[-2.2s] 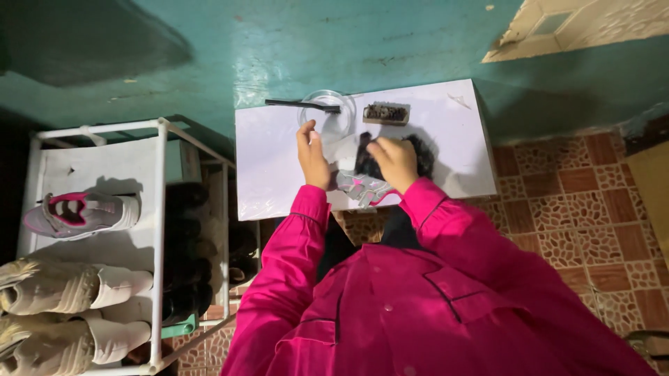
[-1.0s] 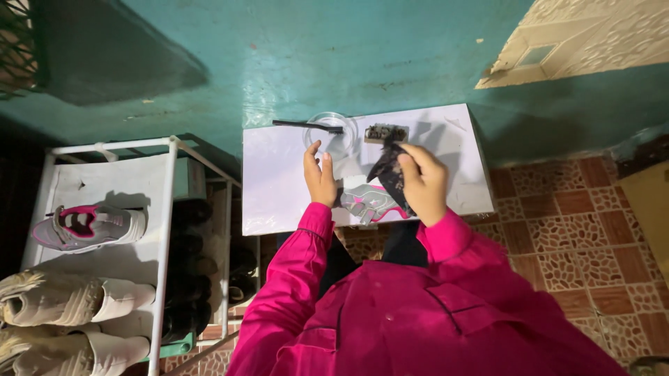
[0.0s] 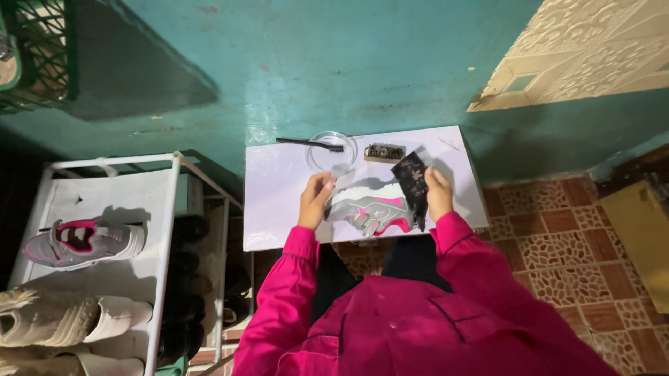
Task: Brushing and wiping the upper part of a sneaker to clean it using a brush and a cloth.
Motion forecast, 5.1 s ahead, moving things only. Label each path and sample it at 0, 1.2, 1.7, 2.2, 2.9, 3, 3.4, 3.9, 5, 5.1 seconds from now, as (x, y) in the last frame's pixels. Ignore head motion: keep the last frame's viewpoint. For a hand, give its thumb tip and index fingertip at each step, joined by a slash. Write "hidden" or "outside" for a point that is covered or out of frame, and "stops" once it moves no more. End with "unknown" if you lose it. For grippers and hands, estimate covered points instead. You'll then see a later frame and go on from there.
grey and pink sneaker: (369, 209) (374, 199) (371, 201) (370, 198) (376, 196) (377, 194) stops
black patterned cloth: (413, 186) (458, 171) (397, 186) (392, 189) (375, 189) (375, 189) (336, 196) (347, 196) (396, 169) (398, 169)
left hand: (331, 181)/(329, 173) (338, 205)/(334, 202) (342, 206)/(337, 203) (344, 203)/(338, 200) (328, 201)/(336, 200) (328, 200)/(337, 198) (312, 210)/(318, 201) (306, 218)/(289, 206) (357, 219)/(349, 202) (356, 218)/(348, 202)
right hand: (425, 166)/(422, 163) (447, 193)/(453, 186) (386, 193)/(394, 189) (379, 193)/(387, 198) (348, 198)/(358, 199) (347, 194)/(361, 199) (328, 209)/(329, 188) (330, 208)/(335, 200) (410, 159)/(406, 174) (414, 161)/(407, 173)

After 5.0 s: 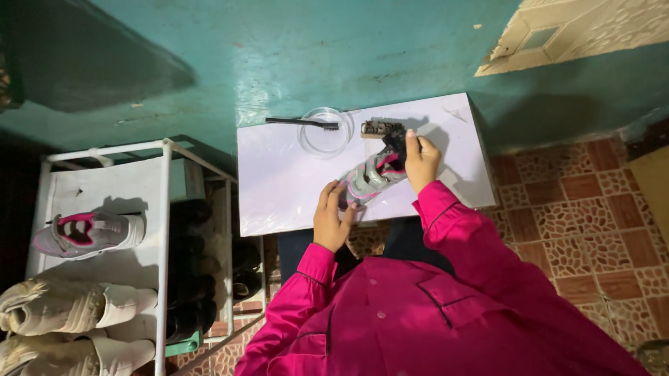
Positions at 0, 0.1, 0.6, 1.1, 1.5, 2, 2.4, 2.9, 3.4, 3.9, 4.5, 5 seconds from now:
black patterned cloth: (396, 145) (398, 145) (366, 171) (338, 209) (343, 193) (334, 194) (332, 191) (341, 185) (339, 186) (343, 178) (345, 182) (347, 183)
left hand: (353, 204)/(344, 186) (352, 203)/(343, 185) (362, 198)/(356, 174) (337, 191)/(332, 190) (349, 183)/(334, 165) (340, 179)/(339, 177) (318, 172)/(325, 174) (365, 171)/(364, 161) (364, 166)/(361, 162) (341, 154)/(340, 150) (372, 160)/(369, 164) (381, 168)/(380, 154)
right hand: (411, 133)/(408, 150) (416, 135)/(409, 149) (384, 175)/(379, 169) (360, 220)/(361, 210) (410, 168)/(407, 163) (389, 195)/(415, 153) stops

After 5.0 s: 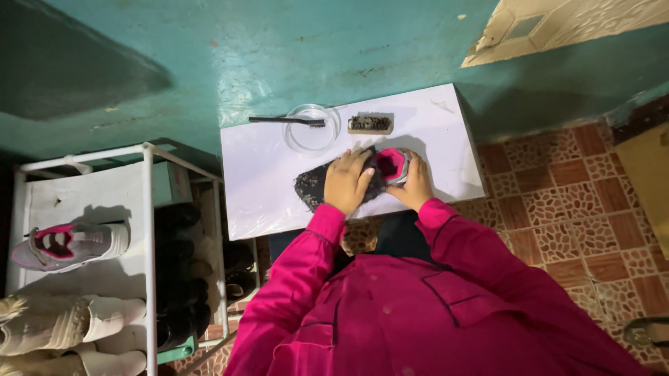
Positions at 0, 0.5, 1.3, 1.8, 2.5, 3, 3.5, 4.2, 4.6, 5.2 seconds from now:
black patterned cloth: (334, 181) (337, 177) (339, 179) (334, 177) (335, 177) (335, 172) (332, 177) (310, 185) (305, 178) (338, 176)
left hand: (369, 165)/(368, 150) (360, 152)/(352, 163) (367, 170)/(359, 145) (355, 170)/(366, 150) (343, 179)/(341, 150) (347, 173)/(343, 146) (333, 171)/(339, 154) (334, 173)/(327, 161) (304, 162)/(309, 165) (363, 170)/(351, 160)

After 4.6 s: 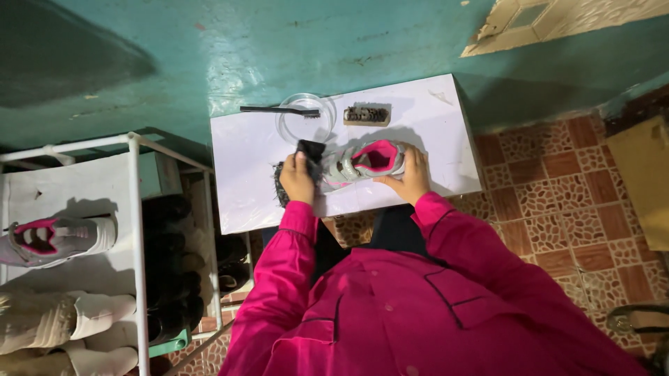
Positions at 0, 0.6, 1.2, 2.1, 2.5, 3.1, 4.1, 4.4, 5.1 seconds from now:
grey and pink sneaker: (355, 164) (360, 166) (355, 166) (357, 166) (351, 167) (347, 163) (372, 159) stops
black patterned cloth: (299, 171) (333, 170) (362, 165) (290, 154) (321, 174) (317, 174) (357, 157) (371, 158) (341, 133)
left hand: (297, 155)/(303, 158) (359, 164)/(347, 154) (385, 163)/(376, 152) (270, 150)/(271, 143) (326, 167)/(319, 150) (338, 174)/(325, 153) (351, 146)/(358, 134) (378, 148)/(377, 154) (320, 126)/(334, 126)
right hand: (372, 181)/(397, 147) (376, 181)/(395, 147) (376, 179)/(396, 149) (378, 175)/(393, 143) (357, 156)/(353, 136) (350, 151)/(354, 127) (359, 181)/(357, 177) (366, 194)/(366, 190) (427, 152)/(425, 145)

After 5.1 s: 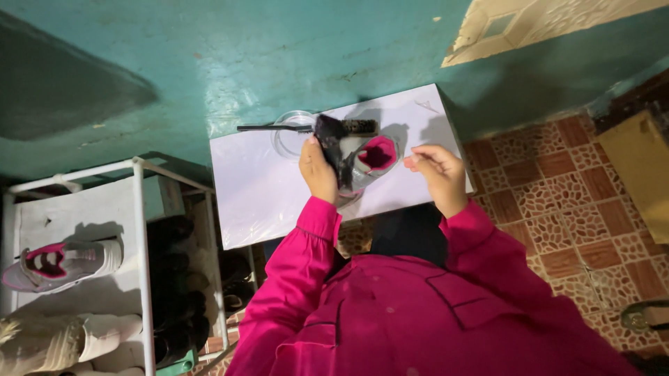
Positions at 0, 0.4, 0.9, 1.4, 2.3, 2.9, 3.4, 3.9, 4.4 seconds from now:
grey and pink sneaker: (362, 166) (362, 166) (367, 164) (358, 162) (362, 164) (357, 166) (352, 175) stops
black patterned cloth: (332, 146) (410, 193) (446, 182) (377, 150) (436, 123) (393, 144) (370, 170) (357, 176) (343, 194)
left hand: (313, 141)/(326, 140) (382, 157)/(391, 155) (354, 173)/(352, 162) (352, 175)/(345, 161) (354, 164)/(341, 141) (345, 162)/(326, 142) (328, 211)/(297, 178) (313, 207)/(281, 179) (274, 197)/(264, 186)
right hand: (414, 158)/(412, 152) (465, 137)/(452, 117) (474, 122)/(474, 99) (374, 143)/(376, 121) (446, 93)/(435, 89) (401, 118)/(390, 128) (318, 187)/(321, 171) (328, 164)/(340, 176) (301, 208)/(306, 200)

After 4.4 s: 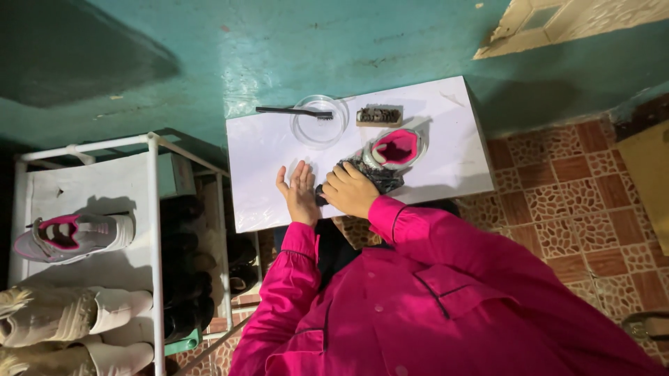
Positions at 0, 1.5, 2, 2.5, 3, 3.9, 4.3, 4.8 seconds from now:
black patterned cloth: (364, 180) (433, 133) (409, 142) (421, 145) (416, 141) (414, 148) (398, 151) (405, 142)
left hand: (293, 178)/(282, 167) (312, 169)/(309, 162) (402, 153)/(384, 124) (392, 161)/(380, 131) (392, 163)/(374, 130) (359, 197)/(334, 166) (356, 179)/(334, 152) (354, 178)/(333, 151)
right hand: (321, 191)/(326, 183) (437, 104)/(428, 114) (408, 114)/(400, 121) (427, 112)/(416, 110) (425, 117)/(418, 122) (422, 118)/(416, 122) (390, 136)/(391, 121) (383, 154)/(377, 138)

